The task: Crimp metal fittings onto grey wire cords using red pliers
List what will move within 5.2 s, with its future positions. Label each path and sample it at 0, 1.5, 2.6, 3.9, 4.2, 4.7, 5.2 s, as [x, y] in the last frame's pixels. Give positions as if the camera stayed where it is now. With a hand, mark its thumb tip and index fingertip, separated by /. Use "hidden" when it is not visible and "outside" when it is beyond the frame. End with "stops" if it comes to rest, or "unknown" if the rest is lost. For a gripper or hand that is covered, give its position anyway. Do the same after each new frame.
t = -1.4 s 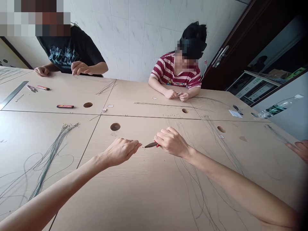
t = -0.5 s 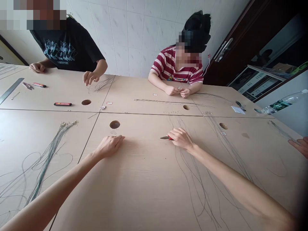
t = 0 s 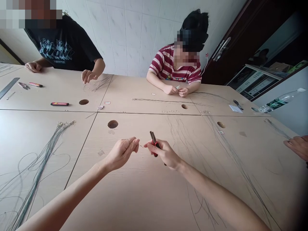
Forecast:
red-handled pliers: [155, 142] [157, 143] [166, 146] [168, 147] stops
grey wire cord with metal fitting: [141, 146] [146, 148] [153, 147] [154, 146] [155, 149] [155, 149] [155, 145]
left hand: [137, 139]/[133, 153] [144, 148]/[141, 153] [153, 146]/[149, 154] [153, 145]/[149, 153] [153, 147]/[150, 154] [153, 148]/[149, 156] [152, 145]/[149, 152]
right hand: [148, 144]/[147, 149] [147, 146]/[151, 152] [155, 149]/[156, 151] [157, 150]/[158, 152] [157, 149]/[160, 152] [158, 147]/[161, 152] [160, 147]/[162, 151]

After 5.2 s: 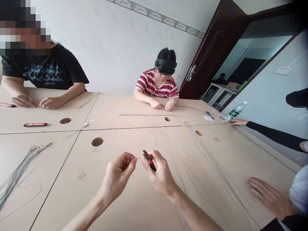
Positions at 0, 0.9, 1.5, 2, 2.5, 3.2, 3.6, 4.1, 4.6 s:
red-handled pliers: [150, 160] [148, 157] [149, 154] [159, 151] [165, 149] [162, 148] [160, 154] [162, 151] [159, 150]
grey wire cord with metal fitting: [139, 158] [136, 158] [138, 160] [128, 159] [113, 186] [140, 158] [128, 168] [127, 195] [127, 196]
left hand: [136, 159]/[133, 167] [135, 158]/[133, 166] [133, 157]/[135, 157] [97, 158]/[100, 154] unknown
right hand: [144, 160]/[146, 164] [140, 159]/[138, 158] [141, 157]/[144, 163] [152, 154]/[154, 160] [156, 151]/[159, 158] [153, 149]/[154, 157] [150, 154]/[151, 161] [152, 149]/[152, 156] [148, 150]/[150, 157]

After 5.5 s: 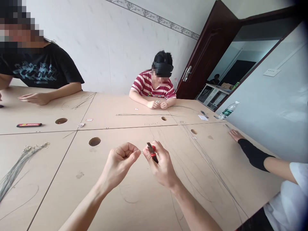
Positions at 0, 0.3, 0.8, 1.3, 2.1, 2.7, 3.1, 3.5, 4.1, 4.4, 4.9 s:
red-handled pliers: [153, 153] [149, 155] [145, 156] [149, 154] [151, 151] [151, 152] [151, 155] [149, 157] [149, 159] [149, 157] [152, 157]
grey wire cord with metal fitting: [122, 194] [121, 193] [122, 193] [122, 190] [123, 193] [123, 193] [124, 194] [124, 193] [123, 192] [121, 191] [121, 180]
left hand: [139, 150]/[136, 158] [141, 155]/[140, 163] [138, 154]/[135, 161] [134, 149]/[131, 157] [136, 150]/[133, 158] [135, 153]/[132, 159] [135, 154]/[131, 161] [136, 157]/[133, 163] [136, 158]/[133, 164] [135, 155]/[134, 162] [127, 142]/[133, 147]
right hand: [145, 152]/[147, 156] [143, 156]/[147, 163] [139, 157]/[143, 165] [142, 155]/[141, 158] [141, 154]/[142, 158] [144, 153]/[144, 156] [149, 154]/[145, 155] [148, 156]/[144, 157] [148, 156]/[144, 158] [148, 154]/[145, 157] [152, 154]/[148, 155]

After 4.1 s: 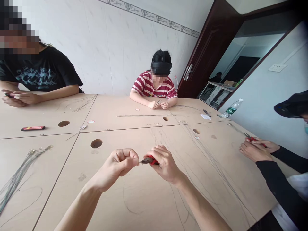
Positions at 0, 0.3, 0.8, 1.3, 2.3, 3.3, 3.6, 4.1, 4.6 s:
red-handled pliers: [150, 160] [150, 158] [153, 158] [154, 159] [156, 168] [156, 168] [157, 168] [157, 169] [165, 159]
grey wire cord with metal fitting: [124, 195] [121, 194] [122, 182] [123, 162] [143, 174] [143, 175] [144, 174] [145, 175] [143, 167]
left hand: [136, 160]/[133, 166] [135, 157]/[135, 164] [127, 144]/[134, 149] [114, 136]/[111, 150] [139, 177]/[124, 184] [136, 177]/[123, 185] [138, 176]/[123, 184] [140, 177]/[143, 178] [141, 165]/[139, 172]
right hand: [149, 158]/[145, 160] [149, 156]/[146, 158] [154, 155]/[149, 157] [156, 155]/[152, 158] [160, 157]/[157, 161] [159, 157]/[158, 162] [160, 157]/[159, 161] [158, 159]/[159, 161] [159, 159]/[154, 157]

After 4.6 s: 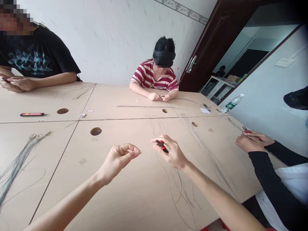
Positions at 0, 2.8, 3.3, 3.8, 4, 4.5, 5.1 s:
red-handled pliers: [161, 146] hidden hidden hidden [184, 123] [164, 112] [163, 111]
grey wire cord with metal fitting: [140, 153] [175, 152] [178, 154] [181, 155] [183, 156] [174, 151] [173, 150]
left hand: [139, 151]/[136, 157] [223, 190]/[219, 175] [216, 210]/[209, 188] [154, 166]/[161, 165] [152, 164]/[158, 164] [152, 164]/[156, 167] [154, 164]/[156, 169]
right hand: [156, 146]/[151, 144] [283, 131]/[259, 133] unknown

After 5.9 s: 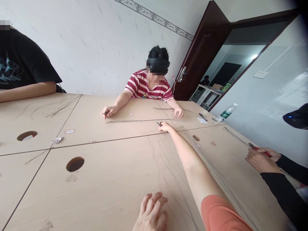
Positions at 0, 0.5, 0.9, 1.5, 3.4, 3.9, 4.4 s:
red-handled pliers: [160, 124] [176, 131] [226, 190] [229, 217] hidden hidden [200, 217]
grey wire cord with metal fitting: [177, 175] [187, 184] stops
left hand: [160, 212]/[164, 218] [160, 217]/[168, 220] [161, 217]/[168, 220] [159, 221]/[166, 226] unknown
right hand: [157, 126]/[158, 126] [174, 134]/[175, 134] [225, 193]/[217, 188] [230, 223]/[218, 210] unknown

